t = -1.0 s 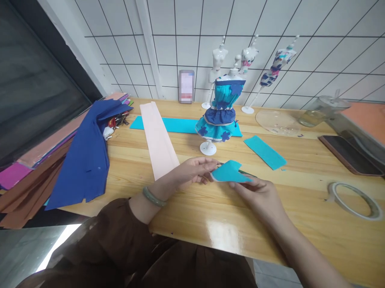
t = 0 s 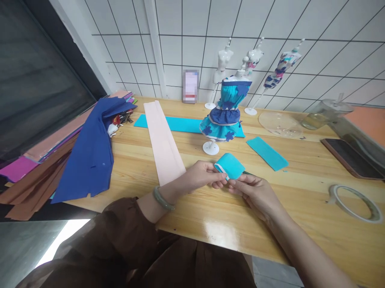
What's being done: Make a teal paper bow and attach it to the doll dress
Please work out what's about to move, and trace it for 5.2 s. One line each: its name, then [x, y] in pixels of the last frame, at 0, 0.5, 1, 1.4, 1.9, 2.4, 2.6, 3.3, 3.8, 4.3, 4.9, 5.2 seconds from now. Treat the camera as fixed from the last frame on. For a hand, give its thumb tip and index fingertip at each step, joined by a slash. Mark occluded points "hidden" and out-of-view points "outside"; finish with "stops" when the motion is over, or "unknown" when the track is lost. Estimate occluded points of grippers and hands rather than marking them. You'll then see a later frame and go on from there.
teal paper piece with white taped edge: [230, 166] [229, 167] [228, 166] [232, 164] [234, 165] [232, 165] [231, 166] [229, 166] [225, 166] [231, 191] [231, 192] [223, 182]
left hand: [230, 176]/[227, 181] [227, 171]/[225, 178] [225, 169]/[224, 178] [226, 170]/[223, 174] [225, 167]/[224, 170] [222, 166]/[223, 168] [221, 165]/[221, 168] [221, 165]/[220, 169] [216, 164]/[215, 163] [226, 184]/[226, 184] [227, 183]/[225, 184] [222, 174]/[216, 174]
right hand: [231, 183]/[231, 180] [230, 182]/[230, 182] [231, 182]/[234, 178] [233, 180]/[237, 175] [229, 178]/[235, 172] [227, 179]/[233, 171] [226, 181]/[231, 171] [225, 181]/[231, 171] [248, 174]/[252, 163] [235, 185]/[233, 172] [236, 183]/[235, 174] [249, 173]/[248, 167]

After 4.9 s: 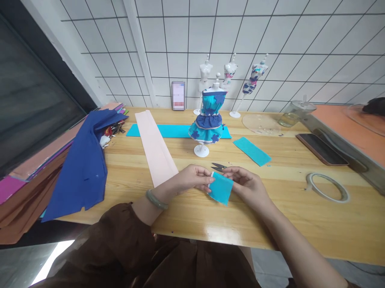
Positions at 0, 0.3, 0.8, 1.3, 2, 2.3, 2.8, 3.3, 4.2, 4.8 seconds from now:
teal paper piece with white taped edge: [221, 189] [214, 181] [209, 169] [208, 169] [209, 175] [212, 178] [212, 178] [213, 178] [216, 182] [216, 183]
yellow and black thread snips: [220, 167] [229, 169] [227, 174] [227, 169] [230, 171] [230, 173] [230, 172] [231, 174] stops
left hand: [216, 180]/[216, 183] [211, 174]/[208, 175] [202, 165]/[204, 165] [202, 164]/[203, 165] [205, 168]/[204, 168] [210, 174]/[209, 172] [210, 174]/[209, 172] [209, 175]/[209, 172] [212, 179]/[211, 176] [214, 181]/[214, 177]
right hand: [225, 180]/[223, 172] [236, 171]/[235, 165] [232, 174]/[229, 167] [236, 174]/[229, 169] [230, 178]/[226, 168] [229, 179]/[225, 168] [232, 179]/[226, 169] [231, 179]/[225, 171] [228, 181]/[223, 170] [227, 182]/[222, 171]

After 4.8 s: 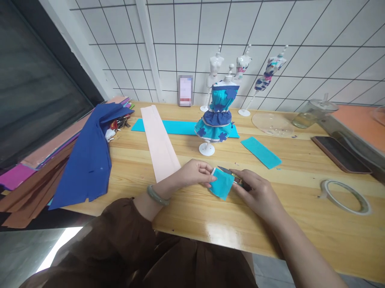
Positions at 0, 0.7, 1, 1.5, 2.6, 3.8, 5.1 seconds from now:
teal paper piece with white taped edge: [221, 184] [223, 186] [222, 187] [221, 187] [224, 191] [223, 172] [231, 181]
yellow and black thread snips: [235, 178] [233, 177] [232, 176] [236, 174] [258, 173] stops
left hand: [219, 181]/[219, 177] [220, 183]/[217, 180] [221, 183]/[216, 180] [220, 184]/[217, 180] [225, 187]/[221, 185] [223, 186]/[219, 188] [215, 175]/[221, 180]
right hand: [233, 183]/[228, 172] [235, 184]/[228, 172] [235, 184]/[226, 174] [237, 179]/[233, 169] [226, 180]/[224, 183] [223, 184]/[223, 186] [240, 179]/[232, 176]

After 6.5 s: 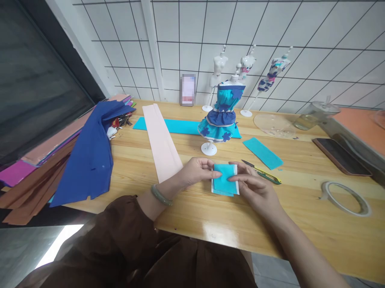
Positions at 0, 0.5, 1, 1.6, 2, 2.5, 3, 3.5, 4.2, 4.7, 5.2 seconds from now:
teal paper piece with white taped edge: [226, 179] [224, 179] [224, 178] [222, 178] [224, 177] [223, 178] [228, 172] [239, 170] [219, 169] [213, 171] [211, 170]
teal paper piece with white taped edge: [215, 188] [213, 185] [213, 185] [212, 184] [213, 183] [212, 183] [210, 174] [215, 178] [205, 186] stops
yellow and black thread snips: [264, 174] [264, 174] [264, 174] [264, 174] [264, 174] [264, 174] [264, 174] [264, 174] [264, 174] [250, 169] [250, 169]
left hand: [223, 176]/[218, 171] [222, 178]/[221, 162] [223, 178]/[222, 159] [221, 178]/[222, 159] [223, 178]/[222, 161] [225, 179]/[224, 173] [215, 163]/[215, 165] [226, 189]/[229, 175] [221, 168]/[220, 167] [219, 169]/[215, 170] [217, 168]/[215, 168]
right hand: [237, 182]/[229, 182] [235, 182]/[227, 181] [232, 182]/[230, 181] [232, 181]/[238, 180] [230, 181]/[240, 179] [232, 178]/[239, 174] [238, 172]/[242, 160] [243, 170]/[244, 172] [227, 184]/[222, 183] [258, 175]/[252, 169] [256, 175]/[254, 173]

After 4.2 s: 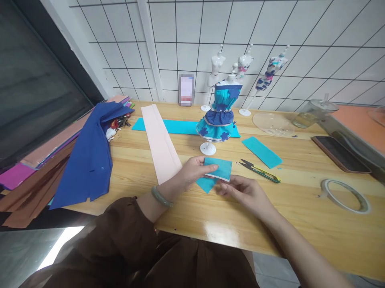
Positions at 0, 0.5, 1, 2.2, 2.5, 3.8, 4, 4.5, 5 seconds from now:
teal paper piece with white taped edge: [218, 169] [213, 171] [210, 170] [212, 174] [213, 174] [213, 175] [213, 175] stops
yellow and black thread snips: [260, 171] [250, 168] [249, 168] [229, 180] [228, 179] [226, 178] [225, 178] stops
left hand: [220, 168]/[220, 167] [218, 169]/[215, 169] [216, 167]/[214, 168] [220, 172]/[215, 175] [220, 173]/[216, 176] [220, 175]/[217, 177] [220, 175]/[217, 178] stops
right hand: [226, 184]/[221, 183] [257, 174]/[252, 168] [256, 174]/[253, 172] [232, 177]/[236, 191] [230, 177]/[236, 191] [229, 179]/[237, 192] stops

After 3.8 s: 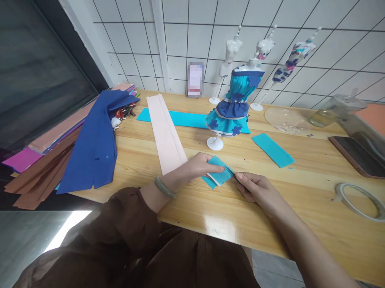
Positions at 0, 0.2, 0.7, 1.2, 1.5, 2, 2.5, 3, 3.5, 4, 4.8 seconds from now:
teal paper piece with white taped edge: [220, 170] [220, 171] [220, 173] [220, 174] [220, 173] [221, 175] [222, 177] [222, 178] [223, 179] [223, 179] [217, 163]
yellow and black thread snips: [235, 175] [234, 174] [232, 174] [231, 173] [231, 173] [229, 173] [228, 172] [225, 171] [225, 171] [233, 166] [244, 166]
left hand: [228, 171]/[224, 173] [228, 172]/[224, 174] [228, 172]/[226, 176] [228, 174]/[225, 176] [228, 173]/[225, 177] [228, 177]/[224, 179] [228, 177]/[225, 179] [227, 178]/[225, 181] [228, 180]/[225, 182] [229, 180]/[228, 182] [221, 160]/[221, 156]
right hand: [236, 176]/[244, 190] [236, 175]/[242, 190] [235, 175]/[241, 190] [234, 175]/[241, 190] [234, 175]/[240, 190] [232, 176]/[237, 190] [232, 174]/[236, 189] [230, 174]/[230, 187] [230, 174]/[229, 187] [237, 169]/[232, 164] [241, 171]/[240, 162]

